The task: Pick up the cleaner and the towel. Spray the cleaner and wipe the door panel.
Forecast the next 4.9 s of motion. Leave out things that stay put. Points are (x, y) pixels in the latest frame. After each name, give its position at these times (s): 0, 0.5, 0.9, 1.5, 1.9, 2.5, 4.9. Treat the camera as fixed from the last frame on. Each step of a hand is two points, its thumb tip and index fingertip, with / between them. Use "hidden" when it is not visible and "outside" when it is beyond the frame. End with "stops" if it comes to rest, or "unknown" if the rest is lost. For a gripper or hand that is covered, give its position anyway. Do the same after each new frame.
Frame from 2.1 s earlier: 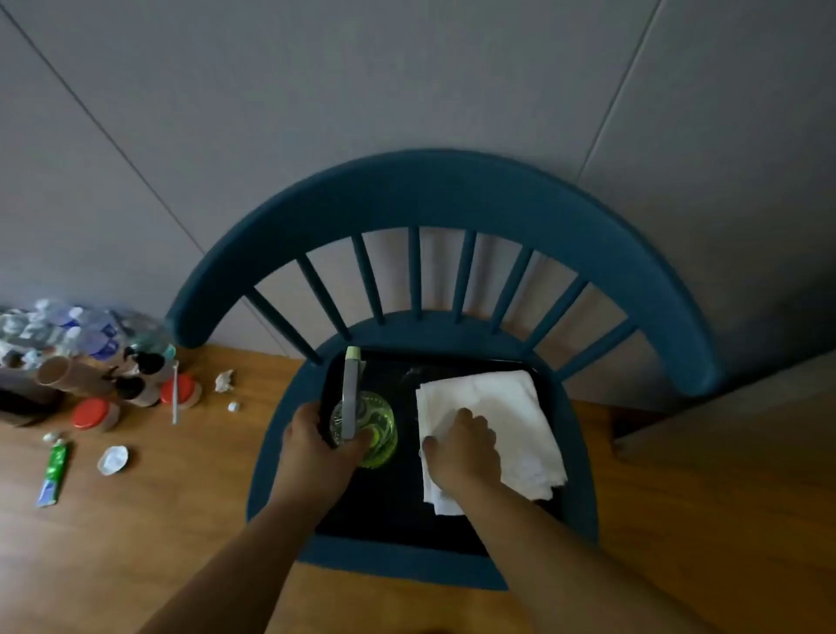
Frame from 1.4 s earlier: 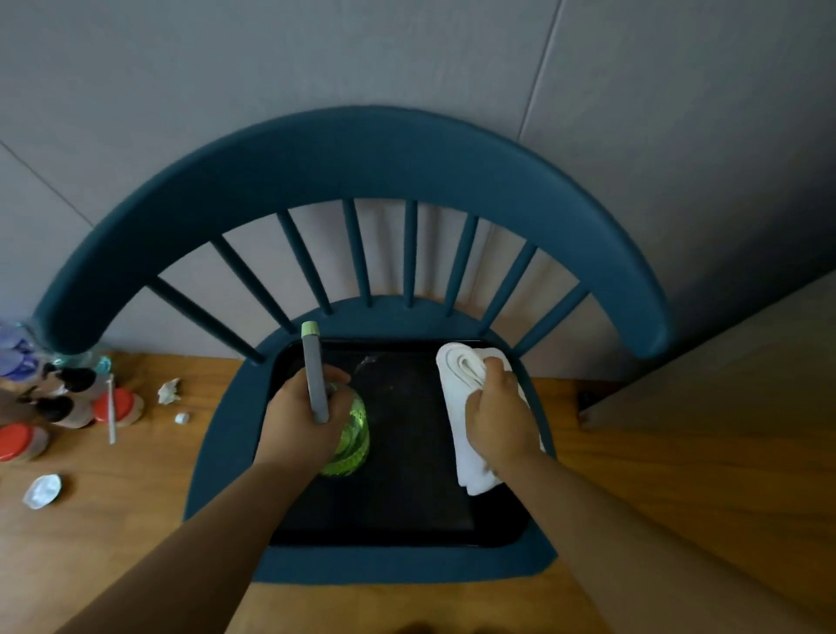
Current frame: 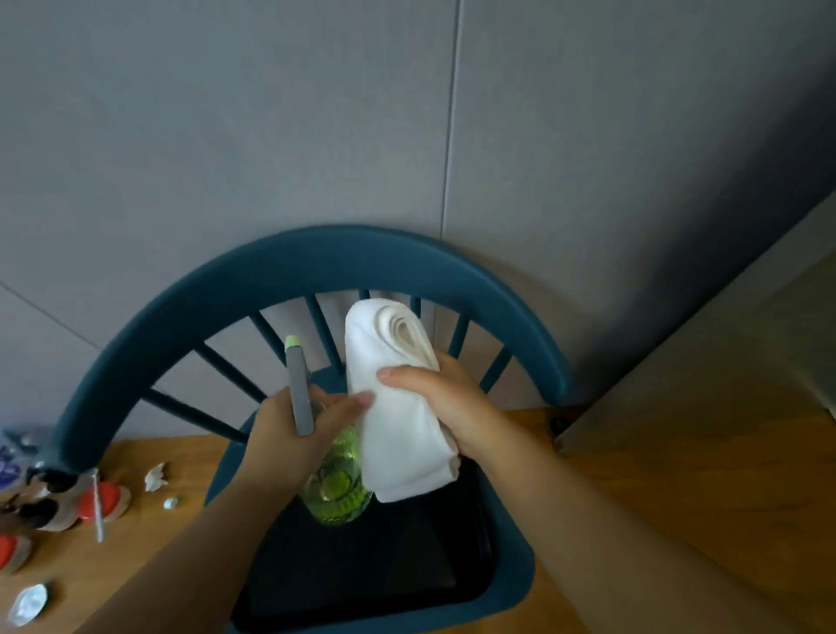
white folded towel: (398, 399) (766, 127) hidden hidden hidden hidden hidden
right hand: (376, 380)/(381, 362) outside/(625, 65) unknown

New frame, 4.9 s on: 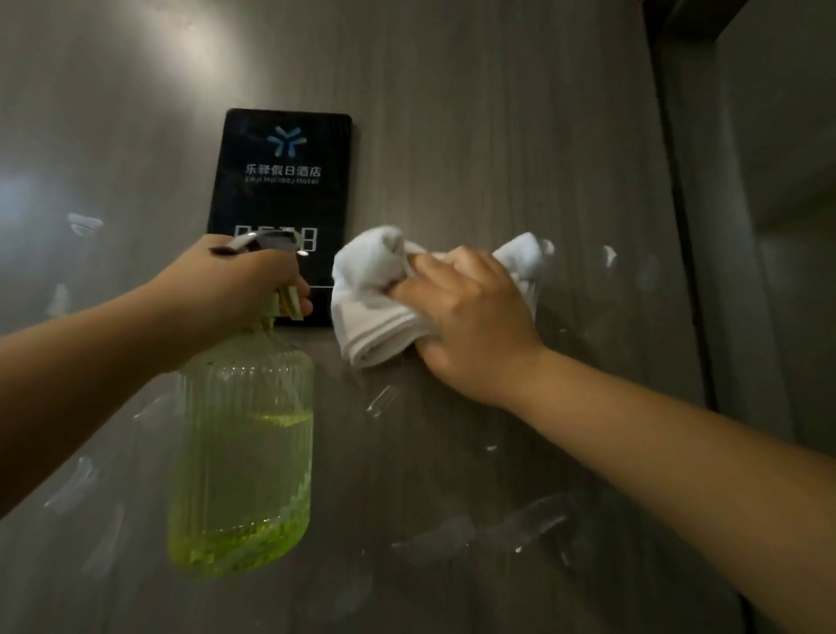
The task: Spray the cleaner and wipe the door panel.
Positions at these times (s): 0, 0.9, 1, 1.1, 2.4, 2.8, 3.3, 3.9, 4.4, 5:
green spray bottle: (246, 425) (451, 472) (456, 470) (471, 462) (442, 422) (434, 425) (486, 473) (585, 476) (558, 430) (544, 437)
white folded towel: (418, 294) (690, 246) (687, 245) (687, 240) (585, 200) (574, 281) (642, 353) (758, 267) (661, 197) (685, 393)
left hand: (279, 313)/(283, 298) (521, 341)/(516, 351) (523, 339)/(521, 357) (543, 339)/(530, 356) (467, 304)/(503, 303) (454, 317)/(488, 332) (542, 360)/(553, 358) (639, 352)/(666, 378) (580, 299)/(612, 302) (548, 313)/(596, 312)
right hand: (420, 325)/(402, 299) (672, 207)/(672, 196) (671, 207)/(670, 193) (674, 202)/(672, 188) (586, 211)/(574, 179) (580, 314)/(562, 280) (667, 372)/(639, 328) (765, 250)/(748, 230) (661, 208)/(654, 191) (711, 420)/(672, 385)

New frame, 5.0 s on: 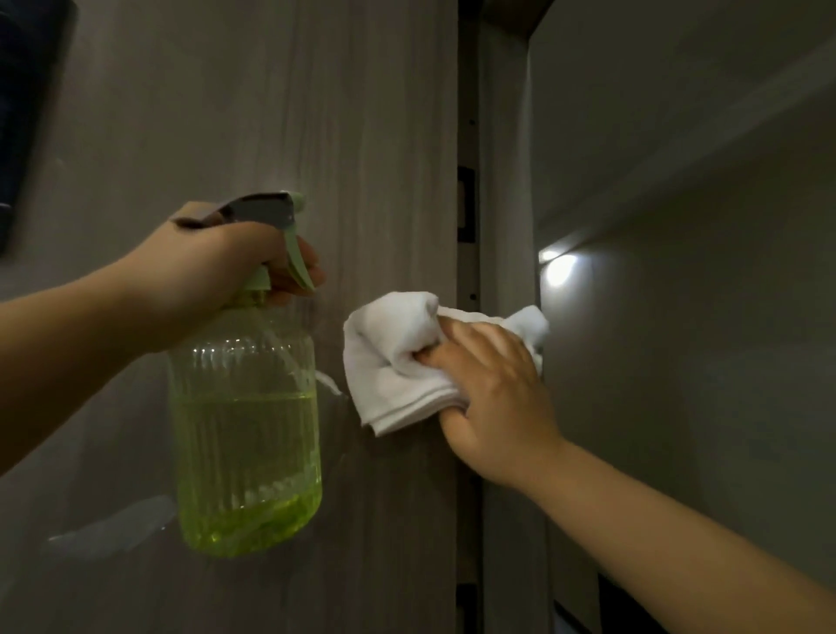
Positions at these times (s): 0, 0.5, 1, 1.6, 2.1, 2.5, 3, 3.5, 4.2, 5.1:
green spray bottle: (246, 399) (213, 419) (194, 469) outside outside (116, 596) outside (53, 614) outside outside
white folded towel: (425, 357) (428, 211) (412, 420) (412, 330) (373, 305) (318, 293) (324, 396) (291, 355) (407, 354) (230, 342)
left hand: (278, 261)/(318, 261) (266, 297)/(278, 295) (251, 316)/(284, 322) (179, 445)/(190, 463) (175, 490)/(172, 517) (204, 410)/(218, 418) (171, 441)/(189, 432) (167, 431)/(168, 415) (90, 463)/(116, 480) (26, 394)/(70, 383)
right hand: (439, 382)/(419, 350) (426, 219)/(424, 207) (424, 445)/(409, 430) (409, 321)/(415, 310) (373, 309)/(376, 296) (318, 301)/(323, 302) (323, 402)/(324, 374) (288, 370)/(290, 355) (419, 337)/(405, 315) (217, 362)/(238, 332)

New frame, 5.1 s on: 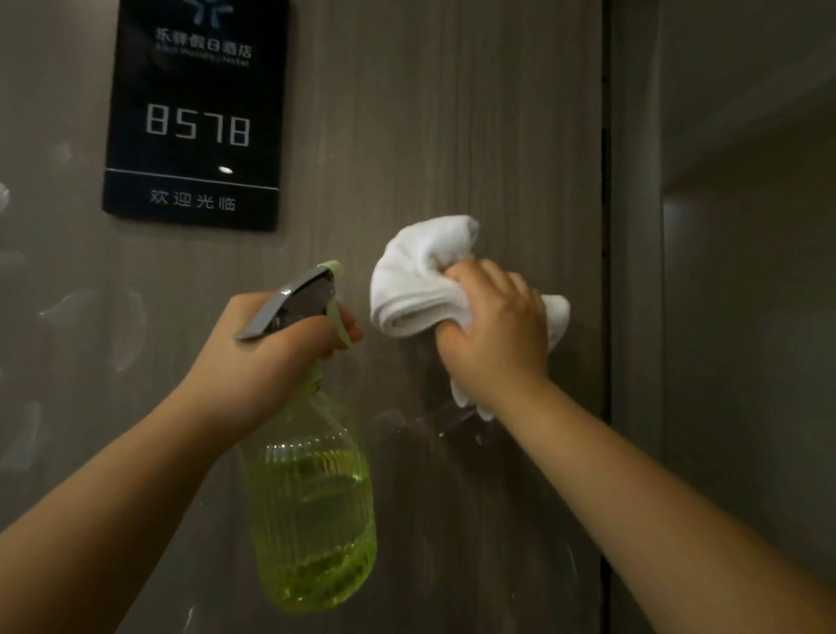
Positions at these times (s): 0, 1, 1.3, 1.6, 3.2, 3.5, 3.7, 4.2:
green spray bottle: (306, 464) (224, 500) (232, 547) (216, 574) (107, 547) (93, 545) (118, 540) (93, 583)
white folded towel: (448, 294) (394, 374) (435, 396) (488, 322) (355, 217) (301, 312) (281, 410) (272, 314)
left hand: (328, 331)/(336, 325) (261, 354)/(282, 356) (281, 384)/(312, 383) (275, 408)/(305, 415) (155, 380)/(154, 358) (128, 382)/(143, 362) (152, 381)/(159, 377) (120, 416)/(119, 414)
right hand: (448, 309)/(446, 286) (396, 395)/(387, 366) (442, 388)/(424, 371) (498, 308)/(483, 288) (353, 205)/(354, 188) (294, 323)/(302, 308) (274, 431)/(276, 405) (265, 321)/(268, 298)

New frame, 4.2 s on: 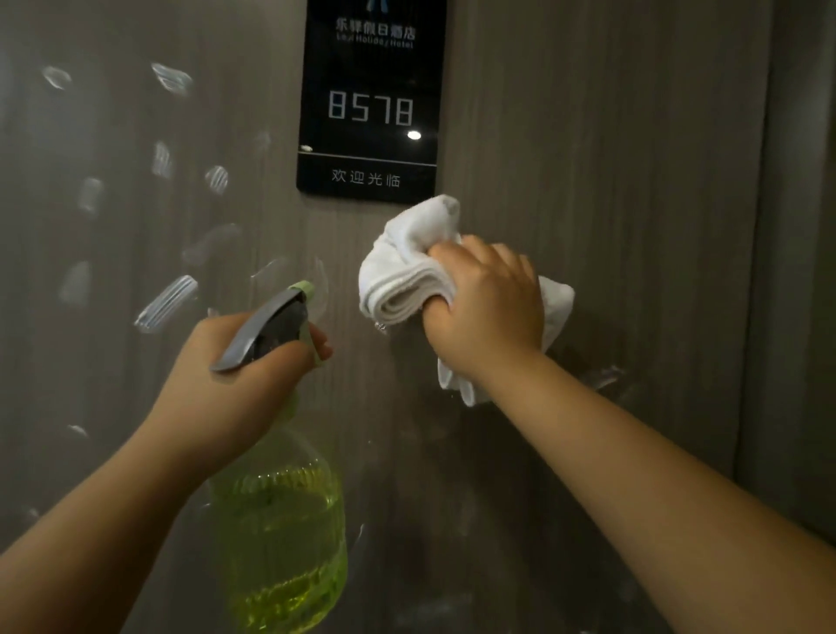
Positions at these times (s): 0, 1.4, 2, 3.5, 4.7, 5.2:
green spray bottle: (277, 497) (506, 614) (503, 574) (534, 597) (549, 578) (524, 596)
white folded towel: (438, 281) (716, 351) (613, 383) (669, 295) (713, 320) (665, 472)
left hand: (283, 367)/(287, 364) (544, 489)/(545, 506) (539, 457)/(494, 438) (547, 470)/(538, 455) (571, 465)/(550, 453) (542, 471)/(510, 487)
right hand: (435, 287)/(431, 267) (727, 331)/(716, 328) (610, 406)/(598, 377) (679, 324)/(661, 288) (724, 344)/(704, 312) (681, 493)/(657, 457)

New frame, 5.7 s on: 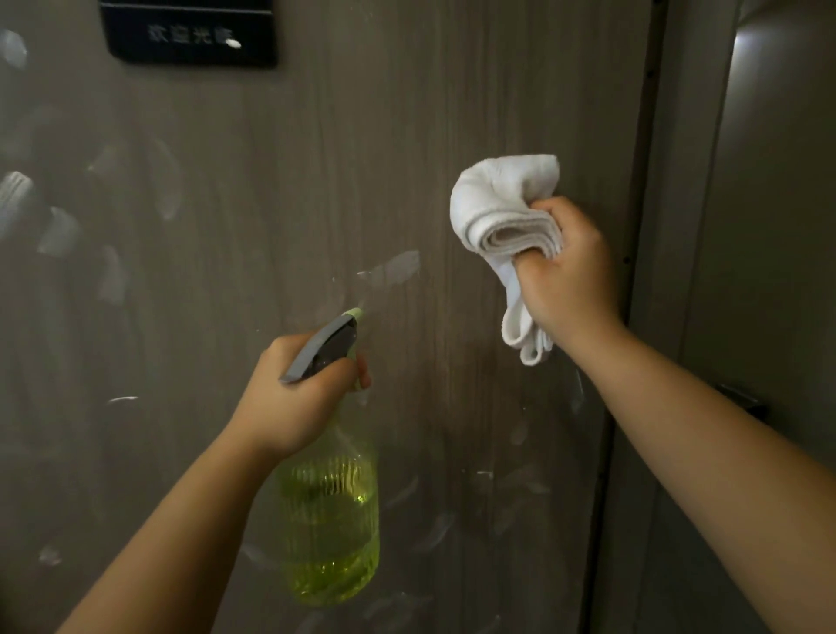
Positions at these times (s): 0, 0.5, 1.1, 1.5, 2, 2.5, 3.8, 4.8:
green spray bottle: (328, 484) (266, 473) (237, 480) (219, 476) (220, 491) (229, 546) (235, 550) (271, 566)
white folded towel: (509, 235) (403, 160) (366, 335) (360, 206) (345, 376) (458, 290) (369, 436) (408, 449)
left hand: (355, 364)/(363, 377) (284, 362)/(291, 362) (241, 374)/(248, 375) (229, 370)/(243, 372) (229, 388)/(231, 397) (269, 439)/(295, 432) (252, 439)/(253, 447) (290, 436)/(268, 475)
right hand: (521, 238)/(512, 229) (397, 194)/(395, 163) (366, 353)/(357, 322) (362, 242)/(360, 211) (340, 405)/(326, 376) (457, 296)/(462, 281) (374, 453)/(352, 428) (420, 471)/(402, 436)

